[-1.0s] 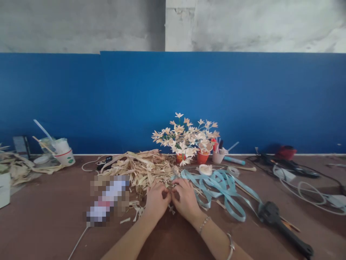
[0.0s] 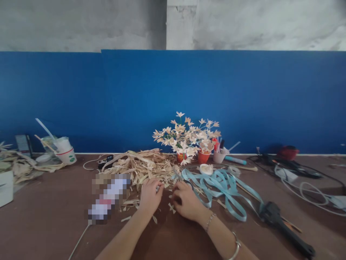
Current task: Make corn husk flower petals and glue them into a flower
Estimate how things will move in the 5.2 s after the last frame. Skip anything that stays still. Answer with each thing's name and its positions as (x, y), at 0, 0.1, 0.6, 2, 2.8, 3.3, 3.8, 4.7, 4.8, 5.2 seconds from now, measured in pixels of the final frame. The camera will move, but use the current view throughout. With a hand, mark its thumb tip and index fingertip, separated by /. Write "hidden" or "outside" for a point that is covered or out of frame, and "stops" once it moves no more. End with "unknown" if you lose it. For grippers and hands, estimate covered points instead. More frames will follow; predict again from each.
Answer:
small corn husk piece: (172, 208) (171, 207) (172, 191) (170, 187) (160, 186) hidden hidden hidden hidden hidden
small corn husk piece: hidden hidden hidden hidden hidden hidden (156, 199) (170, 191) stops
left hand: (162, 185)/(163, 188) (162, 185)/(163, 188) (169, 194)/(171, 197) (166, 187)/(168, 190) (158, 185)/(160, 188) (155, 194)/(158, 195) (154, 197)/(156, 197) (167, 193)/(169, 196) stops
right hand: (176, 201)/(173, 202) (176, 205)/(173, 205) (177, 195)/(175, 197) (175, 189)/(172, 187) (178, 190)/(175, 193) (177, 193)/(176, 195) (178, 191)/(175, 193) (174, 192)/(172, 196) (174, 193)/(172, 196) (176, 191)/(175, 196)

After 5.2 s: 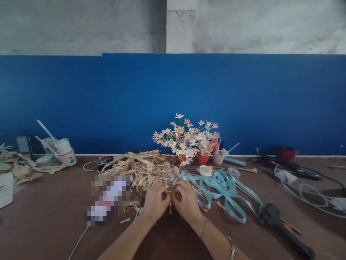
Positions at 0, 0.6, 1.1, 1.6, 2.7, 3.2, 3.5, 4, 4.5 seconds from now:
small corn husk piece: (170, 191) (171, 188) (170, 190) (154, 179) hidden hidden hidden hidden hidden
small corn husk piece: hidden hidden hidden hidden (156, 211) (169, 190) stops
left hand: (166, 194)/(168, 198) (166, 192)/(168, 194) (166, 193)/(167, 196) (154, 178)/(153, 182) (155, 179)/(156, 180) (166, 191)/(172, 188) (168, 191)/(171, 192) (165, 193)/(169, 189) (167, 191)/(168, 194)
right hand: (175, 192)/(174, 197) (174, 191)/(173, 194) (174, 193)/(173, 197) (176, 194)/(174, 197) (158, 219)/(158, 219) (169, 193)/(171, 192) (172, 190)/(173, 189) (171, 190)/(173, 195) (172, 192)/(170, 194)

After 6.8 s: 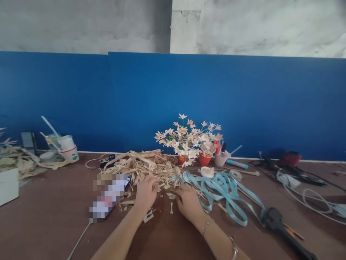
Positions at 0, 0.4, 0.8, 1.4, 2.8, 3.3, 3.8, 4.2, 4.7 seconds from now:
long pale corn husk strip: hidden hidden hidden hidden hidden hidden (145, 171) (151, 164) (153, 169)
left hand: (156, 184)/(160, 184) (161, 196)/(169, 197) (161, 202)/(173, 207) (153, 195)/(160, 199) (132, 170)/(135, 164) (129, 173)/(137, 166) (129, 173)/(136, 168) (137, 171)/(137, 163) (150, 175)/(152, 168)
right hand: (177, 194)/(173, 195) (179, 196)/(172, 195) (180, 195)/(174, 196) (183, 192)/(175, 190) (163, 185)/(161, 187) (147, 179)/(147, 178) (144, 180)/(143, 181) (149, 164)/(150, 168) (152, 167)/(154, 169)

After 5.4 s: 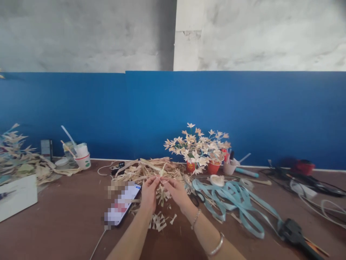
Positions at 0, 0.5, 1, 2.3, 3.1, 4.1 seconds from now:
thin corn husk strand: (161, 180) (175, 189) (178, 189) (179, 192) stops
left hand: (160, 178)/(159, 177) (174, 186)/(174, 188) (175, 186)/(175, 189) (178, 194)/(180, 197) (178, 195)/(178, 198) (176, 194)/(176, 200)
right hand: (164, 183)/(160, 180) (179, 191)/(176, 194) (182, 190)/(182, 200) (180, 194)/(181, 194) (181, 193)/(181, 196) (180, 195)/(178, 198)

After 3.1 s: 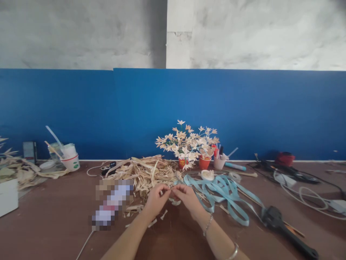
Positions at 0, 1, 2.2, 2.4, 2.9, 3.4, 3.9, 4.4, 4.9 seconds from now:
left hand: (170, 191)/(170, 194) (168, 190)/(167, 196) (170, 191)/(171, 191) (169, 188)/(170, 192) (168, 184)/(170, 189) (172, 190)/(171, 180) (175, 193)/(174, 194) (175, 191)/(173, 197) (178, 195)/(174, 200)
right hand: (172, 189)/(173, 192) (172, 191)/(170, 194) (175, 186)/(174, 191) (175, 186)/(175, 191) (170, 192)/(171, 199) (172, 188)/(170, 190) (175, 185)/(176, 192) (173, 188)/(173, 192) (175, 186)/(180, 193)

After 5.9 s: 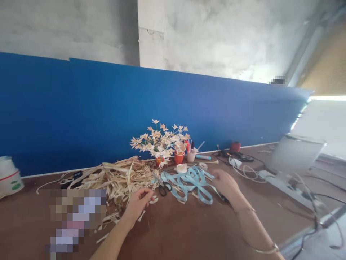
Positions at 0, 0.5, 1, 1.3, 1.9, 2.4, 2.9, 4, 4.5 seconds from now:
black hot glue gun: (225, 196) (228, 190) (211, 180) (193, 182) (179, 191) (173, 175) (161, 177) (162, 179) (157, 188)
thin corn husk strand: (151, 193) (151, 193) (152, 192) (151, 192) (150, 191) (152, 190) (154, 193) (154, 191) (144, 186)
left hand: (154, 191)/(153, 197) (154, 191)/(153, 197) (154, 191)/(152, 197) (153, 191)/(152, 195) (153, 189)/(151, 195) (153, 189)/(152, 196) (156, 192)/(153, 198) (156, 193)/(154, 196) (145, 185)/(145, 188)
right hand: (205, 174)/(202, 170) (231, 197)/(232, 194) (205, 188)/(208, 184) (193, 193)/(191, 186) (184, 202)/(181, 196) (177, 183)/(171, 178) (156, 184)/(157, 184) (156, 185)/(159, 186) (156, 192)/(157, 190)

